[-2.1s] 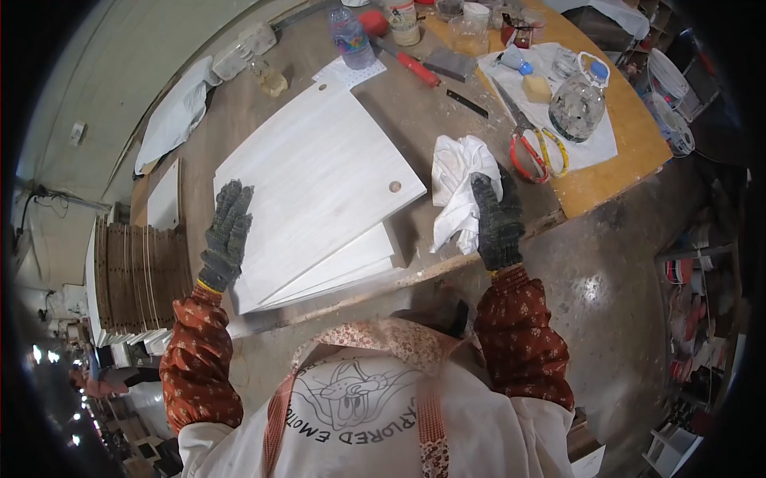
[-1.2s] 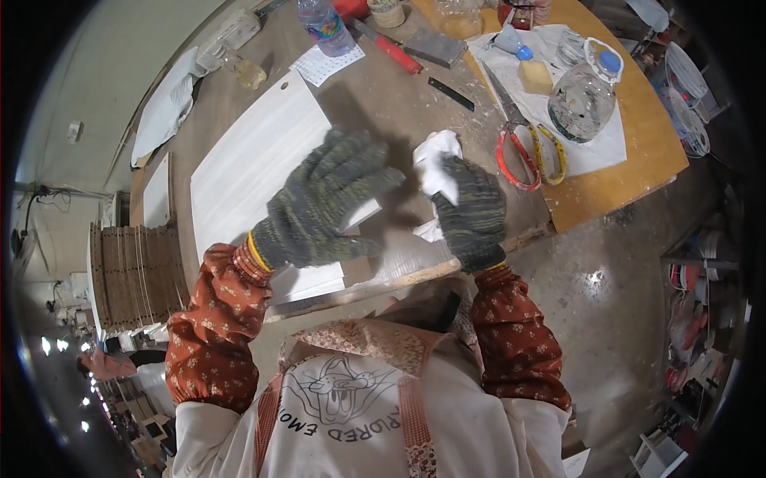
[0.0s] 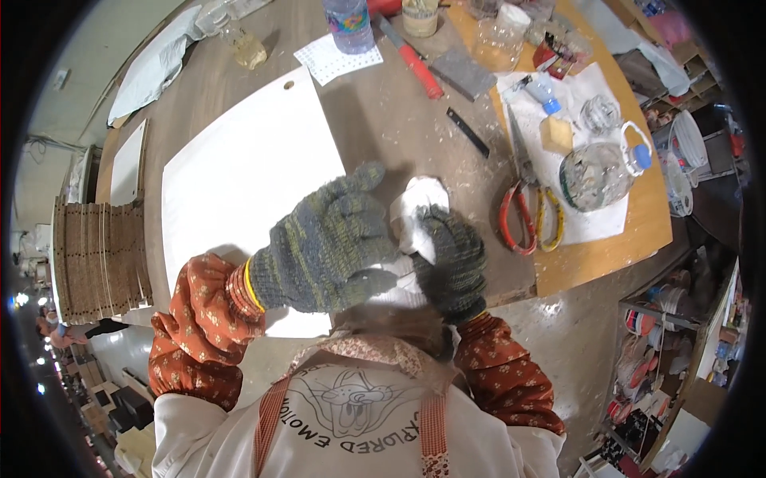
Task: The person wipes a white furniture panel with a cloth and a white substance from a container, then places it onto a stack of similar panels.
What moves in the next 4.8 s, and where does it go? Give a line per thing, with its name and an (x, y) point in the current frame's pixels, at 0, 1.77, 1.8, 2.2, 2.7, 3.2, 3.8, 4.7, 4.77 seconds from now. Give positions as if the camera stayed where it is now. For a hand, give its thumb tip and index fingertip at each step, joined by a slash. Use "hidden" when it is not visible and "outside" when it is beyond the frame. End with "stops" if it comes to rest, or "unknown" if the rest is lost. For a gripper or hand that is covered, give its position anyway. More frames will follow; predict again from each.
white cloth rag: (419, 215) (373, 208) (370, 209) (354, 223) (369, 208) (368, 210) (373, 187) (382, 199) (383, 199)
left hand: (391, 281)/(394, 257) (393, 272)/(394, 257) (394, 273)/(396, 256) (418, 245)/(423, 231) (386, 263)/(391, 255) (356, 286)/(356, 270) (369, 244)/(363, 221) (321, 174)/(306, 150) (319, 176)/(305, 149)
right hand: (415, 245)/(421, 217) (398, 247)/(378, 202) (396, 248)/(374, 202) (383, 248)/(368, 217) (402, 228)/(386, 203) (399, 236)/(381, 211) (397, 232)/(385, 203) (399, 233)/(392, 215) (399, 233)/(393, 216)

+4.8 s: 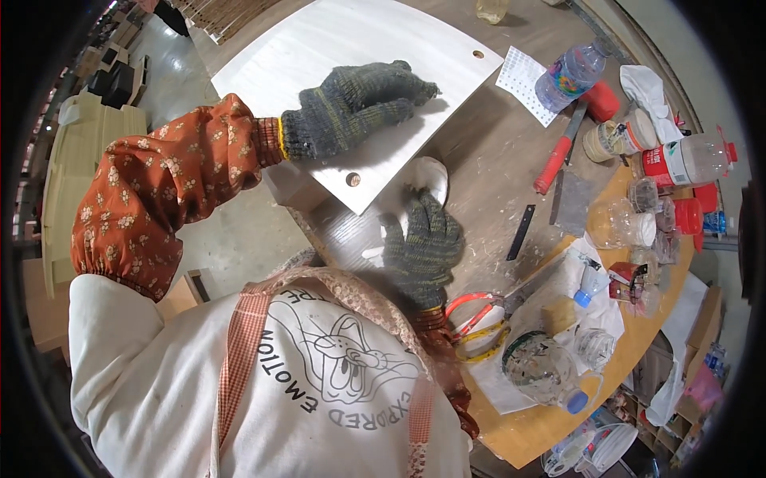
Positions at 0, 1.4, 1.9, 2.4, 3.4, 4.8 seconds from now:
white cloth rag: (425, 188) (443, 233) (444, 247) stops
left hand: (414, 123)/(430, 98) (410, 113)/(431, 106) (407, 120)/(433, 111) (393, 111)/(413, 104) (409, 126)/(428, 111) (405, 119)/(426, 115)
right hand: (402, 217)/(414, 204) (426, 255)/(457, 225) (472, 272)/(500, 254) (590, 265)/(593, 255) (599, 252)/(597, 246) (613, 276)/(613, 268)

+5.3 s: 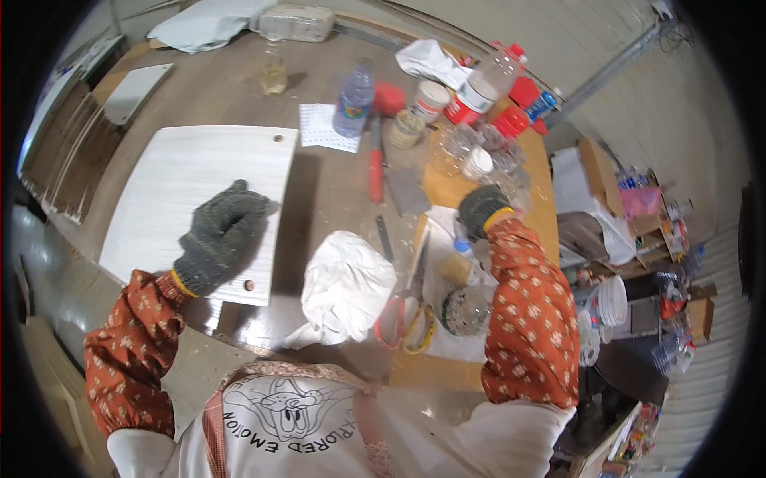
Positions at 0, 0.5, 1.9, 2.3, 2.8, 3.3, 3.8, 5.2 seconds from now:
cut bottle-top putty cup with blue cap: (463, 235) (319, 200) (307, 215) (299, 225) (316, 227) (315, 259) (322, 218) (319, 234)
putty-coated metal scraper blade: hidden hidden (243, 221) (255, 246) (271, 277) (297, 299) (313, 317) hidden
left hand: (254, 213)/(264, 210) (318, 267)/(317, 176) (322, 217)/(334, 198) (323, 236)/(338, 207) (319, 233)/(331, 202) (310, 270)/(334, 239) (319, 227)/(332, 186) (310, 240)/(328, 204)
right hand: (463, 206)/(463, 200) (361, 227)/(364, 206) (328, 271)/(327, 237) (323, 259)/(317, 228) (323, 303)/(323, 277) (327, 316)/(317, 311) (320, 340)/(323, 327) (307, 328)/(306, 329)

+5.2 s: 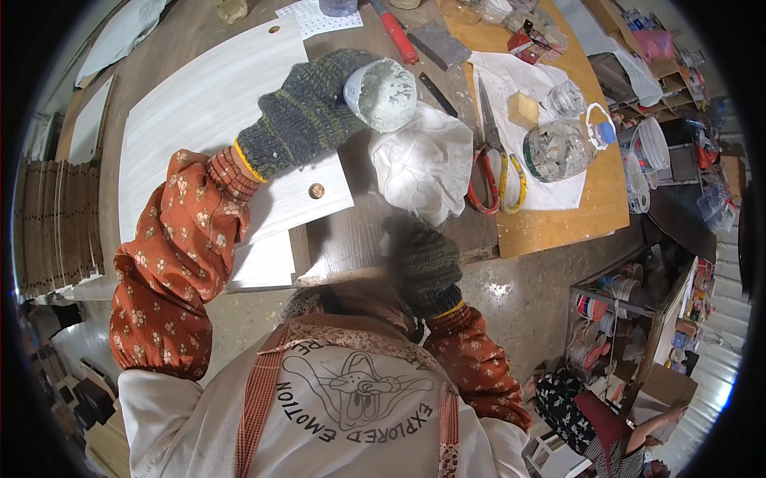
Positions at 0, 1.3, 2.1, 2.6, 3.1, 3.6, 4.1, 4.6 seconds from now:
white cloth rag: (421, 167) (421, 167) (421, 167) (382, 171) (450, 223) (398, 169) (367, 192) (373, 154)
cut bottle-top putty cup with blue cap: (382, 96) (382, 104) (352, 42) (346, 44) (355, 50) (331, 48) (309, 48) (302, 51)
putty-coated metal scraper blade: hidden (393, 109) (406, 30) (404, 36) (412, 48) hidden hidden hidden
left hand: (366, 113)/(373, 64) (379, 123)/(385, 86) (377, 94)/(388, 53) (370, 83)/(385, 49) (373, 95)/(382, 51) (292, 96)/(340, 55) (324, 78)/(339, 57) (315, 79)/(330, 56)
right hand: (395, 225)/(392, 227) (423, 132)/(411, 120) (426, 131)/(464, 80) (387, 192)/(374, 160) (450, 187)/(437, 170) (430, 160)/(436, 163) (369, 214)/(372, 177) (352, 195)/(370, 151)

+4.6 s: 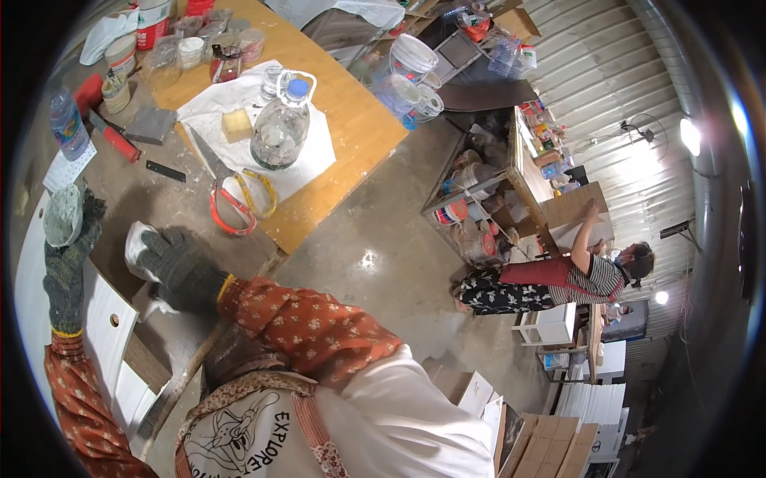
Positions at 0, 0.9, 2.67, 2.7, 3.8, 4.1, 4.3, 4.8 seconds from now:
white cloth rag: (146, 257) (180, 266) (180, 263) (180, 262) (172, 230) (117, 199) (132, 213) (181, 250)
cut bottle-top putty cup with blue cap: (63, 215) (59, 212) hidden hidden (40, 202) (50, 201) stops
right hand: (157, 299)/(143, 256) (192, 298)/(181, 268) (191, 298)/(183, 272) (192, 298)/(182, 272) (183, 220)/(178, 201) (117, 190)/(113, 177) (116, 252)/(112, 247) (172, 245)/(161, 236)

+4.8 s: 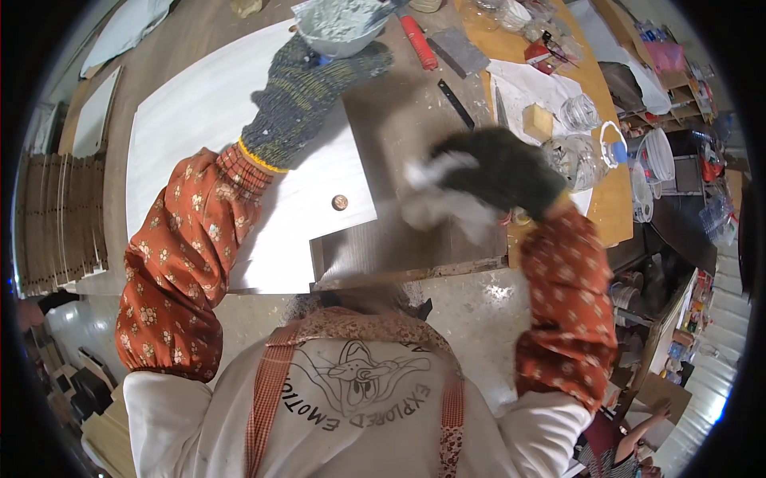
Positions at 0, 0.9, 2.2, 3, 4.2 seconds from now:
white cloth rag: (443, 191) (415, 248) hidden (520, 345) (531, 323)
cut bottle-top putty cup with blue cap: (341, 24) (290, 23) (296, 20) (300, 23) (351, 41)
putty-coated metal scraper blade: (388, 8) hidden hidden hidden (396, 30)
left hand: (356, 63)/(365, 24) (311, 50)/(330, 33) (325, 47)/(333, 22) (323, 50)/(337, 25) (383, 74)/(377, 40)
right hand: (441, 180)/(430, 160) (424, 242)/(429, 234) (458, 324)/(458, 328) (502, 338)/(505, 332) (543, 337)/(545, 320)

